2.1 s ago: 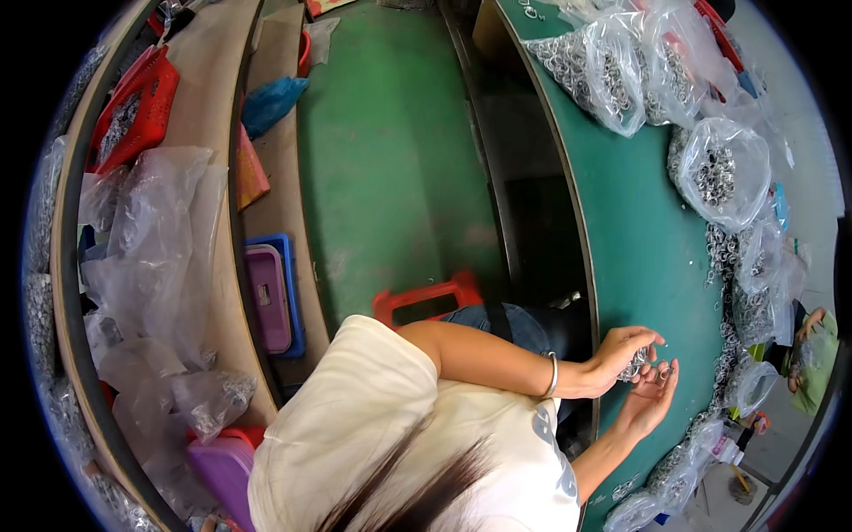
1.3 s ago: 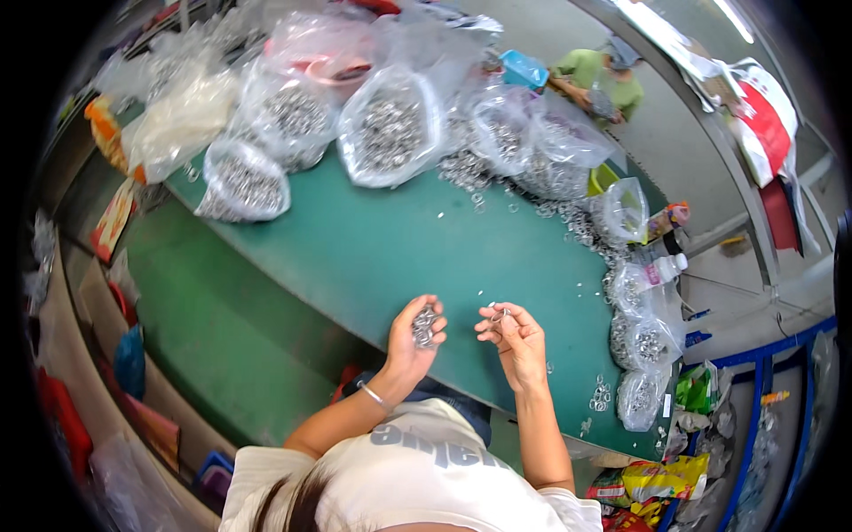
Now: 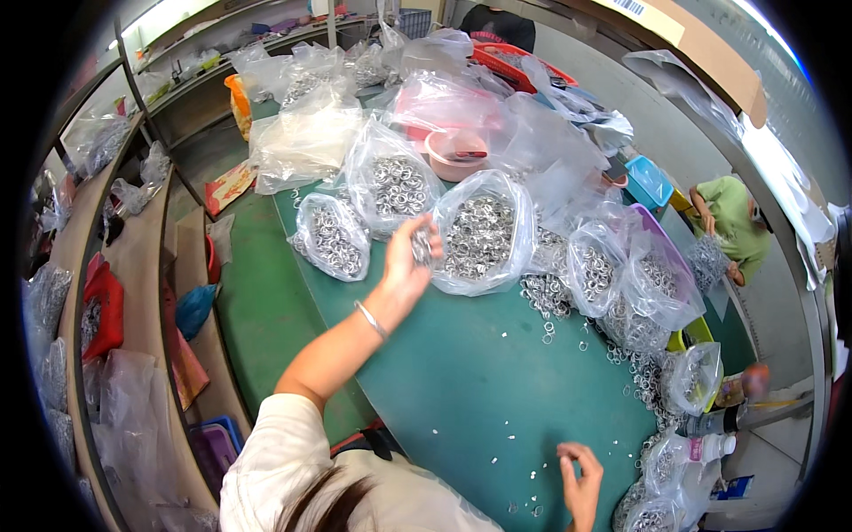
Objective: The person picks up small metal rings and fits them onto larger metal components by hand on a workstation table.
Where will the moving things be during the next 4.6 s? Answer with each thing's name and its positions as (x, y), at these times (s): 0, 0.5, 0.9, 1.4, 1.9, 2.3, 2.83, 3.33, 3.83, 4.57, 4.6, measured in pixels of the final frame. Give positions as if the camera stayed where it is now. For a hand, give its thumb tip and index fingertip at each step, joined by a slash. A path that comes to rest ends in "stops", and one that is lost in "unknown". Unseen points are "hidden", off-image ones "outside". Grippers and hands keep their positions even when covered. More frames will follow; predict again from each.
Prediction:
handful of silver rings: (422, 246) (471, 228) (660, 232) hidden hidden hidden hidden hidden hidden hidden hidden
few silver ring pieces: hidden hidden hidden hidden hidden hidden hidden (383, 266) (395, 275) (444, 297) (447, 298)
left hand: (423, 217)/(428, 215) (487, 198)/(488, 201) (675, 236)/(672, 239) (636, 325)/(643, 315) (353, 422)/(348, 407) (333, 392)/(320, 371) (289, 382)/(277, 369) unknown
right hand: (566, 459)/(563, 449) (549, 479)/(548, 469) (537, 489)/(538, 479) (515, 464)/(513, 454) (388, 413)/(383, 403) (321, 345)/(326, 343) (391, 287)/(396, 282) (384, 273)/(385, 261) (395, 276)/(395, 271) (444, 294)/(447, 297) (447, 295)/(450, 298)

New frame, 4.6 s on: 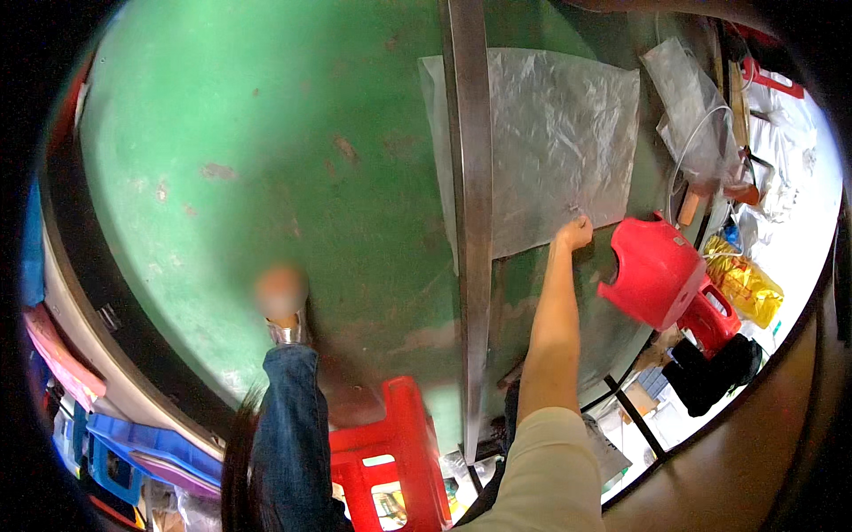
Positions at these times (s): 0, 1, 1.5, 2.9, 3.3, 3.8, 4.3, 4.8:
few silver ring pieces: (576, 213) hidden hidden outside outside outside outside outside
right hand: (580, 212)/(578, 215) (559, 199)/(573, 207) (552, 196)/(560, 200) outside outside outside outside outside

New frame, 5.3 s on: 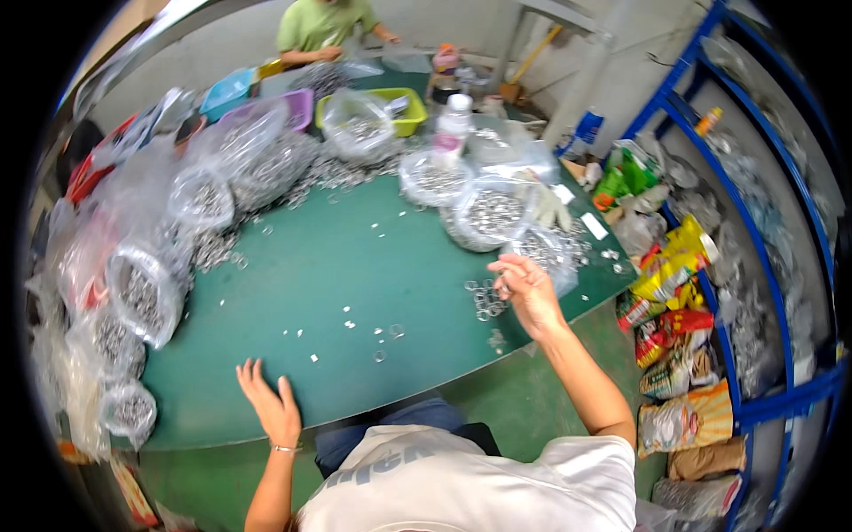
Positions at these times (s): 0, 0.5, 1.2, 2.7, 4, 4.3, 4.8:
few silver ring pieces: (503, 281) (596, 264) hidden hidden hidden hidden hidden
bunch of chunky silver rings: hidden (587, 252) (587, 252) (593, 251) (382, 336) (338, 338) (304, 373)
left hand: (280, 379)/(257, 362) (271, 377)/(253, 360) (288, 367)/(275, 347) unknown
right hand: (507, 271)/(503, 259) (595, 263)/(592, 258) (597, 282)/(592, 268) (572, 254)/(577, 248) (379, 354)/(373, 336) (363, 334)/(353, 315) (491, 437)/(486, 432)

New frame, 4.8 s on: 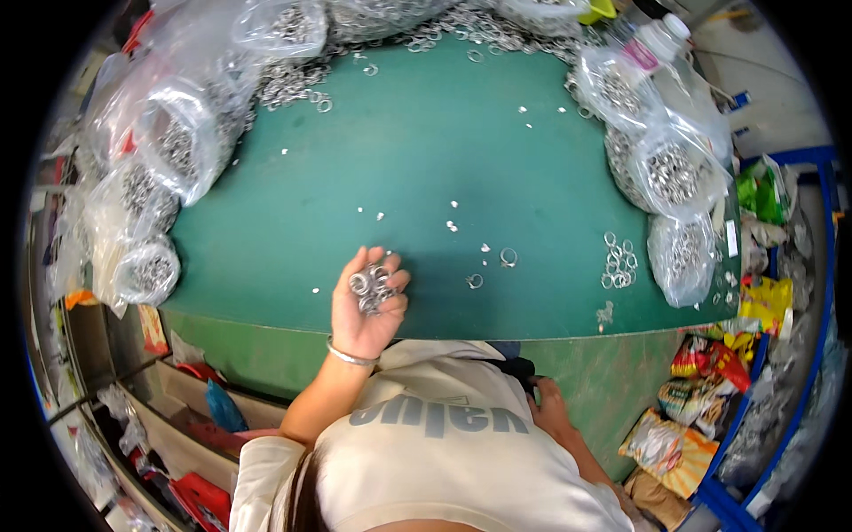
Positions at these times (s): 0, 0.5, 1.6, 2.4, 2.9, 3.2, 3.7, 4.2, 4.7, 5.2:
bunch of chunky silver rings: (371, 287) (372, 315) (402, 344) (423, 300) (432, 293) (460, 286) (499, 269) (467, 270) (431, 268) (380, 234)
thin silver ring: (509, 257) (509, 257) (509, 257) (509, 257) (507, 255) (541, 259) (551, 264) (524, 260) (466, 68) hidden
small thin silver ring: (475, 281) (475, 281) (475, 281) (475, 281) (475, 281) (477, 279) (522, 263) hidden hidden hidden
left hand: (361, 250)/(375, 253) (367, 276)/(382, 293) (384, 315)/(415, 310) (405, 263)/(439, 265) (452, 272)/(461, 276) (469, 287)/(475, 275) (511, 268)/(519, 256) (485, 269)/(489, 255) (442, 268)/(441, 255) (413, 233)/(415, 226)
right hand: (534, 388)/(532, 380) (533, 370)/(534, 368) (513, 357)/(518, 350) (504, 296)/(504, 274) (507, 273)/(512, 258) (536, 270)/(544, 264) (547, 273)/(556, 268) (529, 270)/(536, 256) (465, 80)/(467, 65) (449, 83)/(437, 68)

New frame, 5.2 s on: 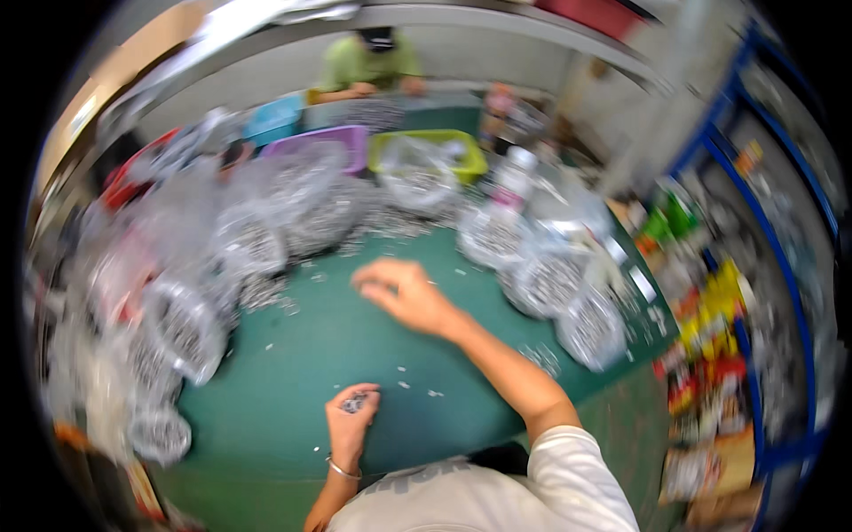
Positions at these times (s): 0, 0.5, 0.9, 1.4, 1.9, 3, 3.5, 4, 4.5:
bunch of chunky silver rings: (353, 402) (431, 404) (445, 390) (454, 386) (455, 386) (459, 400) (468, 409) (507, 396) (518, 372)
left hand: (377, 395)/(377, 390) (434, 372)/(450, 379) (441, 356)/(467, 361) (455, 357)/(473, 360) (454, 358)/(473, 360) (459, 374)/(476, 377) (470, 383)/(485, 386) (515, 370)/(529, 372) (506, 345)/(524, 340)
right hand: (372, 288)/(363, 279) (632, 342)/(637, 332) (600, 340)/(609, 315) (595, 338)/(600, 313) (600, 346)/(604, 327) (598, 336)/(603, 328) (596, 337)/(602, 330) (595, 328)/(594, 326) (527, 362)/(534, 356)

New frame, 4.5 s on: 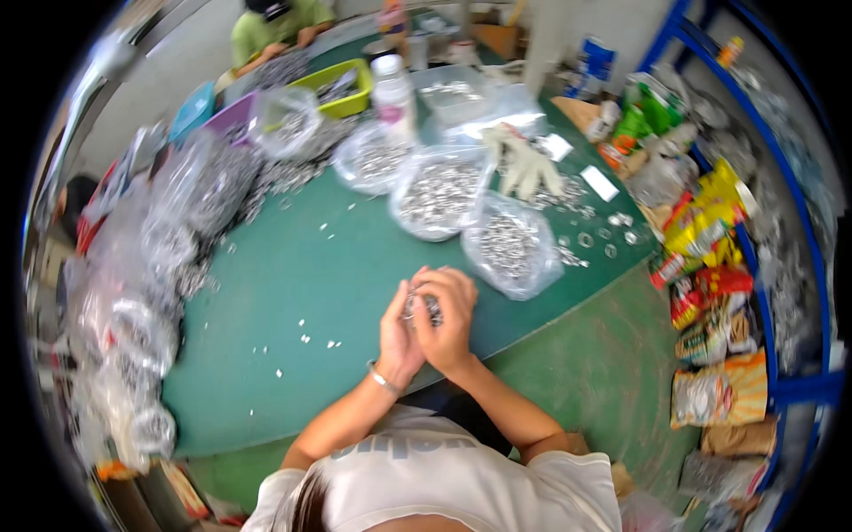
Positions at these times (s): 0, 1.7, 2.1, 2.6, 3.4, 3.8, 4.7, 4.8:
bunch of chunky silver rings: (423, 310) (313, 291) (299, 294) stops
wide silver ring: hidden (367, 277) (329, 327) (257, 306) (257, 294) stops
interlocked silver rings: hidden hidden hidden (308, 283) (323, 292) (357, 280) (327, 332) (324, 335)
left hand: (401, 280)/(428, 270) (310, 314)/(300, 278) (323, 329)/(329, 322) (260, 311)/(257, 312) (317, 307)/(319, 296) (297, 313)/(299, 296) (333, 342)/(322, 312) (329, 348)/(318, 317)
right hand: (417, 299)/(422, 291) (373, 271)/(371, 268) (332, 317)/(331, 319) (319, 282)/(312, 274) (333, 288)/(334, 284) (370, 278)/(372, 273) (339, 334)/(330, 324) (335, 342)/(328, 332)

